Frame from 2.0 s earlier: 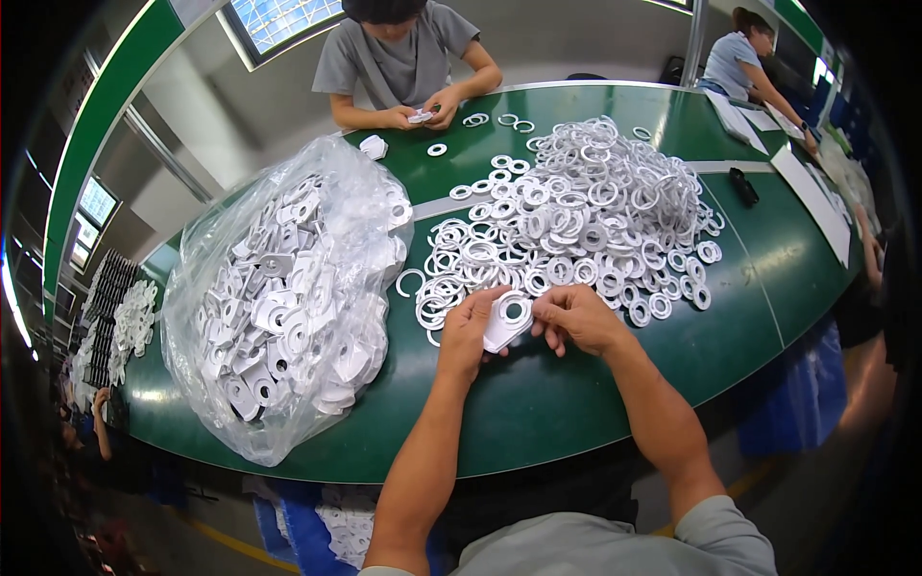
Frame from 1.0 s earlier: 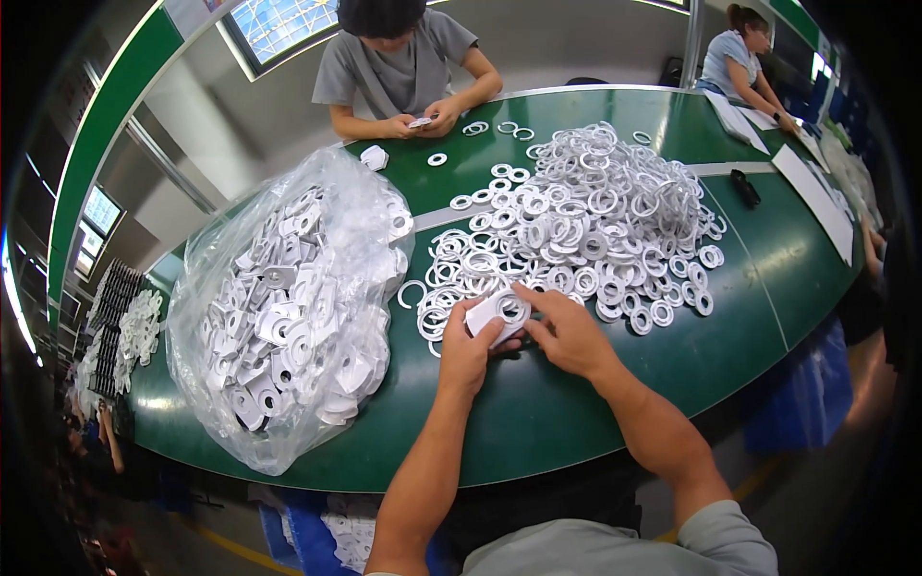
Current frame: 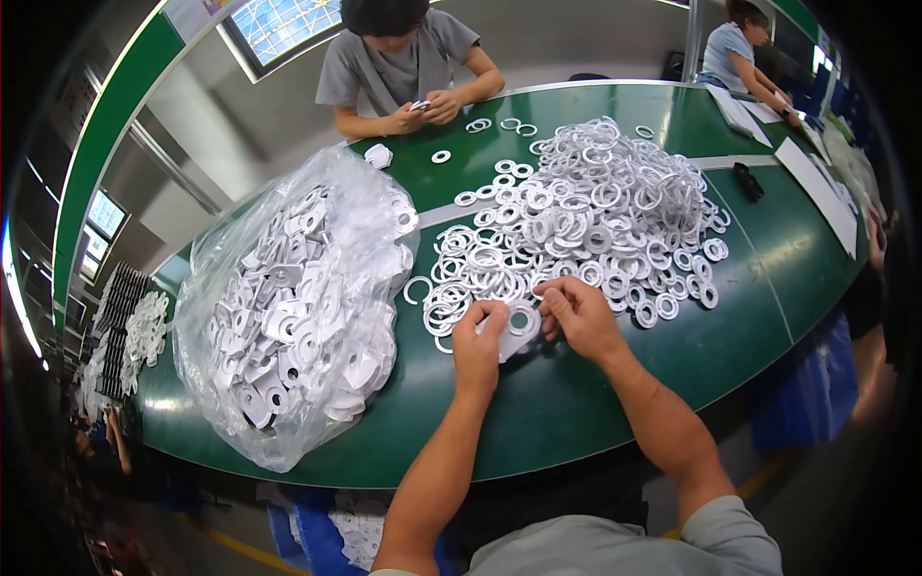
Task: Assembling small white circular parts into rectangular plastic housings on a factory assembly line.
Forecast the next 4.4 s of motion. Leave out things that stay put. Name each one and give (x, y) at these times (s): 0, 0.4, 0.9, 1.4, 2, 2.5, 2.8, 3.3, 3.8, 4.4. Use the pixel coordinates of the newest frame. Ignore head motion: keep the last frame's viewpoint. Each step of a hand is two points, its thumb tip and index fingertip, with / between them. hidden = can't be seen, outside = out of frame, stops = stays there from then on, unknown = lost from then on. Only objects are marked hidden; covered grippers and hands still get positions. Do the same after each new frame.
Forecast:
white plastic housing: (514, 327) (508, 325) (511, 326) (357, 504) hidden hidden hidden hidden hidden hidden
small white plastic ring: hidden hidden hidden hidden hidden hidden hidden hidden (605, 272) (553, 279)
left hand: (502, 310)/(506, 312) (490, 308)/(496, 307) (500, 316)/(502, 312) (311, 450)/(310, 440) (271, 338)/(261, 326) (476, 293)/(471, 278) (480, 298)/(470, 281) (491, 303)/(481, 281) (479, 298)/(469, 279) (495, 307)/(483, 274)
right hand: (544, 298)/(539, 303) (527, 326)/(531, 334) (533, 332)/(547, 336) (545, 307)/(539, 311) (556, 287)/(561, 297) (580, 267)/(580, 274) (606, 252)/(606, 253) (612, 299)/(620, 269) (599, 279)/(603, 257) (556, 288)/(555, 279)

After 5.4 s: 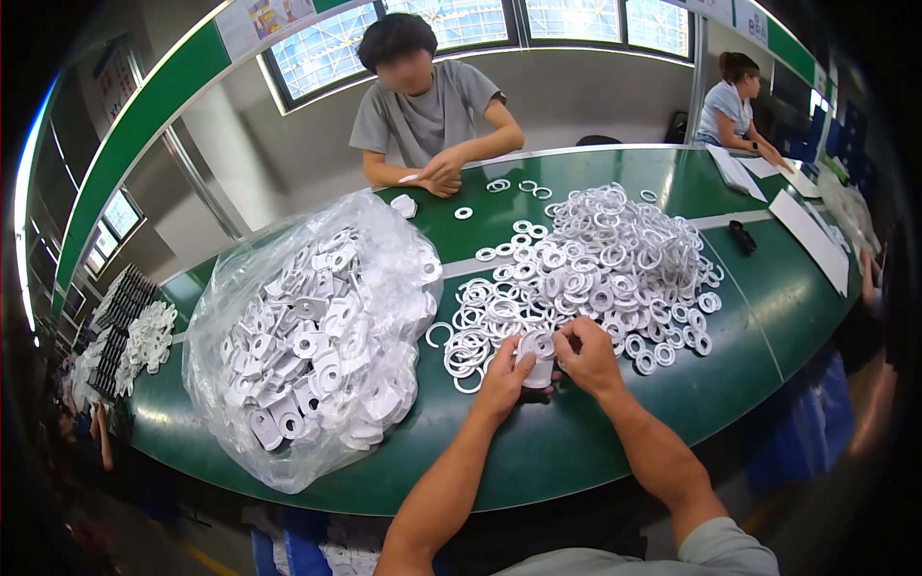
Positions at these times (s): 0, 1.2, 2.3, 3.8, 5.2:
white plastic housing: (534, 359) (444, 333) (478, 355) (522, 358) (516, 357)
small white plastic ring: (540, 344) (437, 323) (476, 341) (522, 345) (519, 346)
left hand: (530, 351)/(533, 337) (433, 327)/(442, 318) (472, 337)/(478, 333) (498, 339)/(522, 339) (504, 345)/(511, 329)
right hand: (556, 340)/(564, 339) (575, 323)/(578, 322) (520, 346)/(520, 350) (540, 341)/(543, 343) (541, 348)/(536, 349)

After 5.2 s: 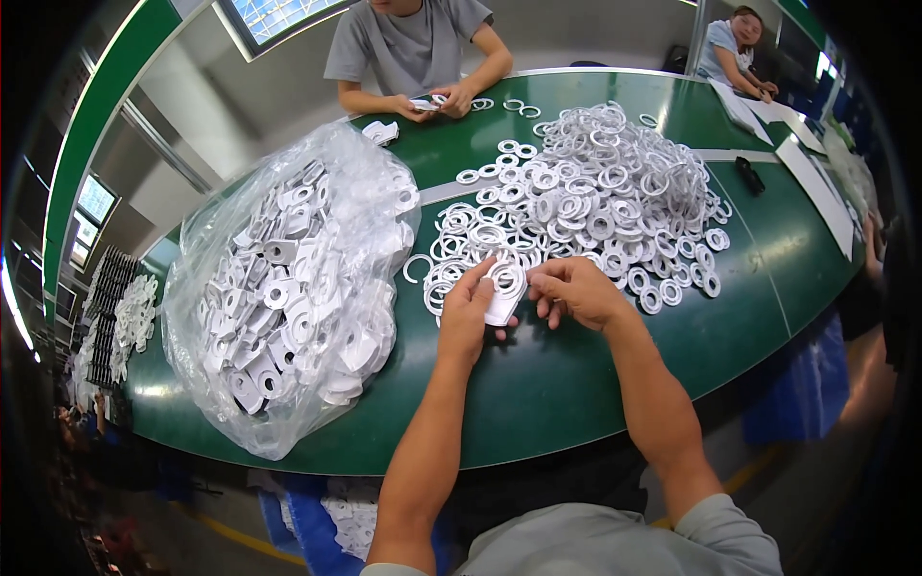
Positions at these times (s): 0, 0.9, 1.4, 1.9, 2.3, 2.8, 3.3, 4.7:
white plastic housing: (503, 292) (455, 271) (462, 271) (483, 285) (492, 289) (491, 285) (495, 284) (507, 298)
small white plastic ring: (506, 279) (453, 258) (463, 258) (488, 277) (506, 288) (505, 282) (509, 281) hidden
left hand: (489, 279)/(496, 260) (447, 272)/(448, 258) (457, 272)/(452, 259) (471, 278)/(475, 257) (487, 281)/(474, 252) (509, 300)/(473, 255) (511, 299)/(471, 250) (499, 291)/(498, 278)
right hand: (531, 282)/(525, 283) (489, 254)/(473, 247) (485, 233)/(465, 238) (512, 266)/(507, 267) (529, 288)/(526, 296) (526, 288)/(522, 298) (519, 293)/(519, 298) (526, 282)/(527, 274)

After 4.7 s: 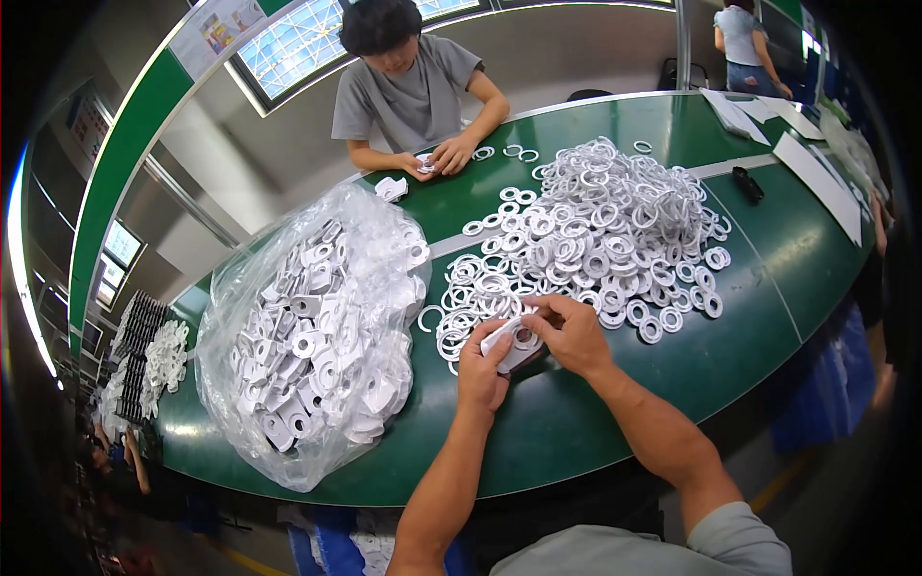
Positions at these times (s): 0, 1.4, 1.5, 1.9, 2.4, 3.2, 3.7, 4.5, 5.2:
white plastic housing: (511, 340) (411, 434) (401, 505) hidden hidden hidden hidden hidden hidden
white plastic housing: hidden hidden hidden hidden (308, 354) (503, 336) (522, 341) (439, 326) (432, 327)
small white plastic ring: hidden hidden hidden hidden hidden (560, 306) (521, 321) (428, 316) (424, 317)
thin white plastic ring: hidden hidden hidden hidden hidden hidden hidden (527, 318) (506, 308)
left hand: (504, 334)/(503, 321) (396, 431)/(402, 412) (386, 492)/(393, 478) (308, 506)/(313, 502) (316, 370)/(298, 347) (514, 334)/(499, 314) (531, 347)/(526, 320) (428, 318)/(438, 307) (412, 319)/(427, 310)
right hand: (528, 323)/(529, 316) (529, 291)/(517, 306) (533, 290)/(520, 303) (534, 289)/(522, 305) (558, 267)/(549, 281) (559, 317)/(567, 312) (535, 318)/(544, 319) (539, 318)/(535, 313) (516, 298)/(512, 306)

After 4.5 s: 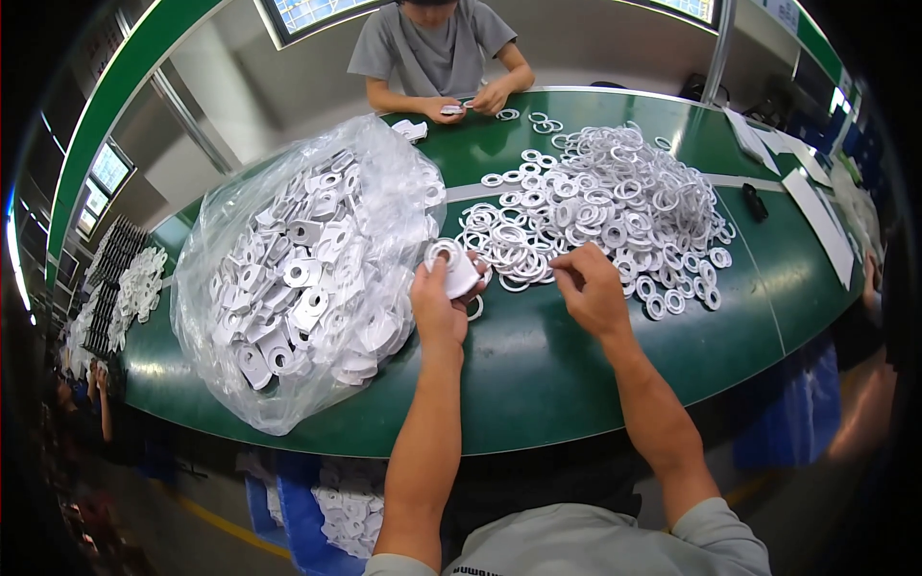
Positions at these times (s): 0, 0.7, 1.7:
white plastic housing: (452, 268) (444, 268) (491, 276)
small white plastic ring: (442, 256) (436, 257) (485, 260)
thin white plastic ring: (546, 272) (522, 261) (541, 261)
left hand: (443, 257)/(453, 249) (425, 257)/(440, 251) (480, 259)/(490, 260)
right hand: (558, 275)/(554, 268) (534, 253)/(527, 260) (548, 256)/(549, 245)

